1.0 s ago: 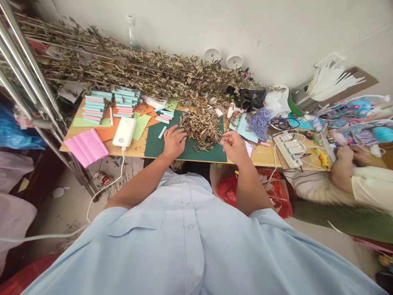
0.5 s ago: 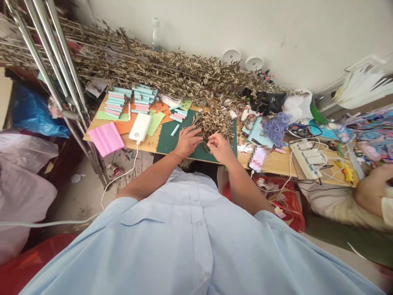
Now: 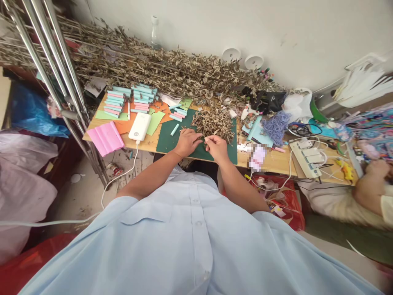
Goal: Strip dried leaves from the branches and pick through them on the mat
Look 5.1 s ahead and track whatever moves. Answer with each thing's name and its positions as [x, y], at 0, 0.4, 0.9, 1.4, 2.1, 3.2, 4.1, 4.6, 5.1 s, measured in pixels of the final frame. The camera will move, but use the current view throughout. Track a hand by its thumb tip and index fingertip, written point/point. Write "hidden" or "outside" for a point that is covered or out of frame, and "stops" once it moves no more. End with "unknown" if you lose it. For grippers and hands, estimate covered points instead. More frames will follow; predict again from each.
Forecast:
small dried leafy sprig: [204, 141] [204, 139] [219, 140] hidden hidden hidden hidden hidden hidden
left hand: [201, 140]/[203, 138] [201, 139]/[201, 142] [198, 136]/[198, 140] [197, 136]/[200, 135] [197, 134]/[199, 134] [198, 142]/[201, 136] [193, 134]/[194, 134] [191, 128]/[194, 126] [195, 122]/[195, 118]
right hand: [205, 138]/[204, 142] [206, 137]/[206, 141] [220, 129]/[218, 135] unknown

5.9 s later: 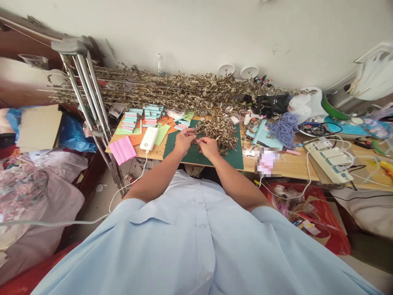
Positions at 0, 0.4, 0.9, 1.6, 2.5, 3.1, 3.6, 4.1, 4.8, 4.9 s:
small dried leafy sprig: hidden hidden hidden hidden hidden [196, 130] [201, 136] stops
left hand: [195, 137]/[194, 131] [195, 138]/[194, 131] [194, 138]/[197, 135] [199, 142]/[201, 145] [190, 136]/[193, 137] [195, 133]/[197, 134] [197, 135]/[201, 135] [194, 139]/[198, 139] stops
right hand: [196, 140]/[197, 144] [198, 139]/[198, 143] [200, 142]/[200, 146] [202, 141]/[201, 144] [200, 170]/[197, 167] [201, 171]/[198, 170] [201, 136]/[200, 140] [198, 136]/[199, 142] [201, 136]/[201, 141] [202, 136]/[202, 141]

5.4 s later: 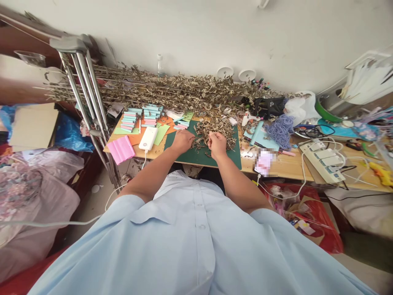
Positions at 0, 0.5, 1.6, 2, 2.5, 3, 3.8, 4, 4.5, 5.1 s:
left hand: [194, 138]/[194, 140] [194, 138]/[194, 141] [192, 140]/[196, 138] [191, 140]/[192, 142] [188, 139]/[190, 141] [190, 138]/[189, 140] [192, 141]/[191, 141] [193, 140]/[191, 140] [194, 140]/[190, 139] [186, 141]/[188, 140]
right hand: [211, 129]/[212, 138] [195, 155]/[198, 157] [195, 139]/[195, 139] [195, 136]/[196, 141] [201, 136]/[201, 140] [194, 140]/[196, 144] [192, 138]/[194, 140] [193, 138]/[195, 140] [192, 138]/[193, 139] [195, 167]/[193, 166]

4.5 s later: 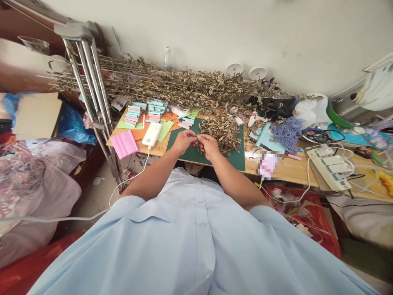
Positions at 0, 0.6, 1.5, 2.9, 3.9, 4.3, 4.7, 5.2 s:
small dried leafy sprig: hidden hidden [199, 127] [201, 136] [202, 138] [211, 135] [203, 147] hidden
left hand: [198, 139]/[195, 137] [190, 139]/[193, 138] [198, 150]/[200, 148] [197, 137]/[199, 138] [198, 138]/[200, 141] [196, 140]/[199, 143] [192, 139]/[195, 138] [199, 147]/[202, 147]
right hand: [197, 136]/[197, 137] [198, 166]/[196, 165] [199, 133]/[197, 132] [203, 132]/[203, 135] [204, 132]/[204, 137] [214, 125]/[213, 132] [203, 145]/[204, 148] [199, 170]/[198, 172]

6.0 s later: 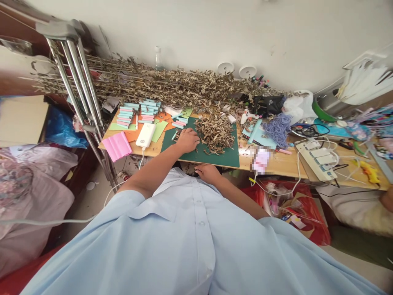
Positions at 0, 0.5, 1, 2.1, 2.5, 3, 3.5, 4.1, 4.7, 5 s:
small dried leafy sprig: hidden [196, 133] [194, 131] [206, 133] [195, 133] [193, 134] [199, 130] [192, 135] [198, 140] hidden
left hand: [198, 142]/[199, 142] [192, 136]/[196, 136] [192, 132]/[192, 133] [193, 133]/[191, 137] [191, 134]/[191, 137] [191, 135]/[189, 140] [190, 136]/[189, 141] [192, 136]/[191, 140] [187, 136]/[188, 139] [186, 138]/[189, 140]
right hand: [196, 171]/[193, 170] [201, 147]/[199, 145] [196, 132]/[195, 133] [209, 125]/[209, 129] [195, 132]/[196, 131] [193, 132]/[195, 131] [197, 127]/[200, 133] [191, 131]/[193, 134] [198, 136]/[198, 140] [187, 166]/[190, 167]

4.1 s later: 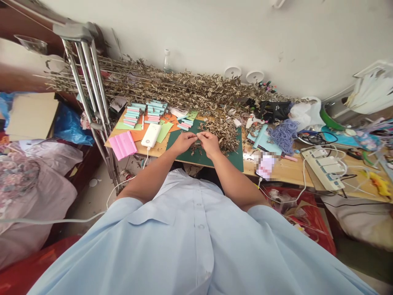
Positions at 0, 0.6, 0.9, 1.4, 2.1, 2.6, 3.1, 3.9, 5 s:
small dried leafy sprig: [197, 137] [203, 142] hidden hidden hidden hidden hidden hidden hidden
left hand: [197, 138]/[196, 142] [192, 138]/[193, 141] [191, 140]/[193, 141] [190, 142]/[193, 143] [191, 147]/[193, 147] [194, 138]/[195, 137] [189, 134]/[189, 141] [198, 155]/[200, 150] [203, 137]/[203, 139]
right hand: [197, 133]/[198, 136] [203, 138]/[203, 142] [191, 168]/[193, 169] [200, 151]/[199, 150] [199, 142]/[192, 137] [200, 136]/[199, 128] [203, 139]/[202, 131] [206, 138]/[203, 135] [202, 131]/[202, 127]

